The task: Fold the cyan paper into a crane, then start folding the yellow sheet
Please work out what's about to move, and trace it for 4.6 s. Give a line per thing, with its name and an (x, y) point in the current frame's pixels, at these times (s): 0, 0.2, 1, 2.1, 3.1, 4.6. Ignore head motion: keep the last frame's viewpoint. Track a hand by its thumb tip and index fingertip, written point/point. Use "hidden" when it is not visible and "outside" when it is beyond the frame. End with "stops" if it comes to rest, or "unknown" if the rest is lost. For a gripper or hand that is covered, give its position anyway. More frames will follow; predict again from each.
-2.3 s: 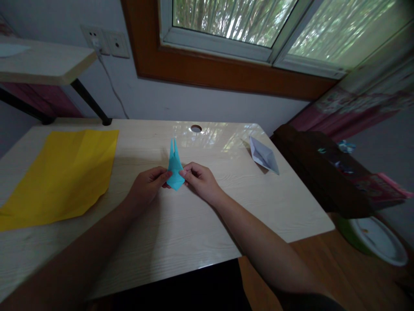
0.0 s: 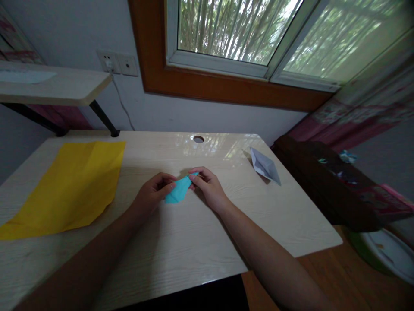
cyan origami paper: (180, 187) (179, 182) (176, 178) (176, 186) (183, 187) (180, 188)
left hand: (176, 185)/(175, 181) (170, 177)/(166, 168) (169, 182)/(173, 171) (171, 182)/(173, 178) (179, 189)/(177, 175) (179, 187)/(177, 185)
right hand: (189, 177)/(189, 174) (191, 174)/(194, 173) (178, 198)/(187, 191) (182, 192)/(187, 178) (186, 183)/(188, 180) (184, 186)/(188, 185)

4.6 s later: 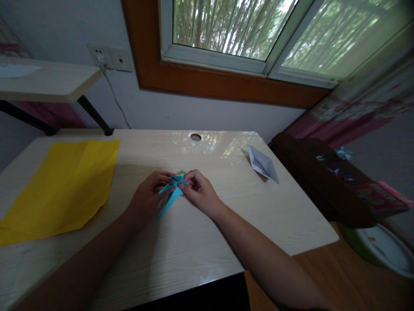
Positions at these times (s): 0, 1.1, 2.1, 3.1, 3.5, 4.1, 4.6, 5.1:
left hand: (174, 187)/(172, 185) (174, 189)/(174, 188) (171, 183)/(168, 181) (173, 190)/(176, 186) (172, 187)/(174, 184) (171, 184)/(165, 184) (171, 184)/(163, 186) (174, 186)/(166, 179)

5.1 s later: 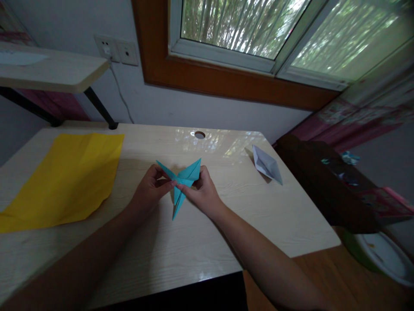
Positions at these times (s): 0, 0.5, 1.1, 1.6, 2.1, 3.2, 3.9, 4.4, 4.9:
cyan origami paper: (182, 181) (182, 183) (182, 188) (179, 187) (181, 188) (183, 189) (184, 191) (185, 192) (188, 187)
left hand: (177, 182)/(170, 175) (176, 180)/(174, 177) (173, 175)/(170, 175) (175, 178)/(168, 170) (177, 180)/(175, 179) (177, 182)/(173, 187) (165, 170)/(164, 174) (157, 168)/(157, 169) (156, 166)/(155, 159)
right hand: (178, 186)/(188, 176) (178, 187)/(185, 179) (183, 186)/(179, 185) (192, 183)/(185, 185) (183, 181)/(189, 173) (178, 188)/(186, 193) (180, 190)/(188, 194) (180, 192)/(185, 195) (184, 181)/(189, 188)

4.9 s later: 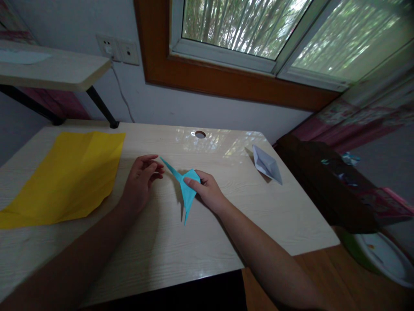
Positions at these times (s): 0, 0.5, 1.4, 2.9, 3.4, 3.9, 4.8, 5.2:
cyan origami paper: (188, 186) (190, 185) (182, 186) (179, 184) (172, 179) (173, 180) (173, 178) (176, 181)
left hand: (157, 165)/(156, 158) (174, 180)/(172, 164) (176, 183)/(181, 178) (177, 181)/(178, 177) (170, 173)/(170, 170) (171, 173)/(170, 171) (172, 173)/(171, 172) (174, 176)/(172, 175)
right hand: (185, 180)/(190, 187) (187, 175)/(189, 181) (186, 178)/(190, 187) (189, 173)/(185, 178) (182, 185)/(179, 177) (178, 193)/(172, 180) (177, 193)/(173, 184) (181, 187)/(176, 184)

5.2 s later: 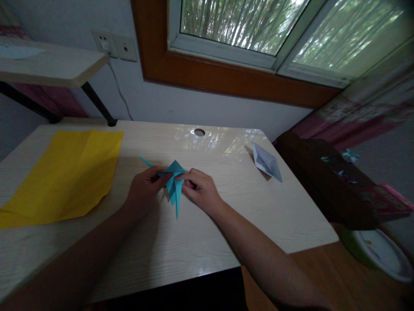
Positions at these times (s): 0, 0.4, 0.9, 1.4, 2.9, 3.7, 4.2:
left hand: (172, 174)/(170, 173) (172, 174)/(171, 173) (173, 176)/(172, 174) (175, 180)/(175, 178) (173, 177)/(176, 178) (172, 175)/(173, 177) (169, 178)/(179, 171)
right hand: (179, 185)/(175, 182) (181, 181)/(178, 179) (183, 176)/(182, 175) (187, 172)/(188, 173) (187, 172)/(189, 172) (187, 169)/(184, 171) (185, 173)/(188, 170)

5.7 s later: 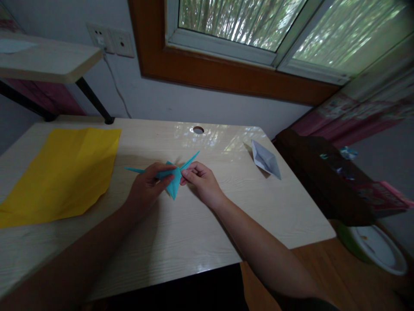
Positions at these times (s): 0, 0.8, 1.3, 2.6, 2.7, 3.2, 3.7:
left hand: (173, 177)/(175, 170) (171, 174)/(169, 153) (174, 174)/(159, 162) (173, 172)/(172, 176) (173, 173)/(172, 177) (175, 177)/(167, 184) (176, 175)/(172, 166)

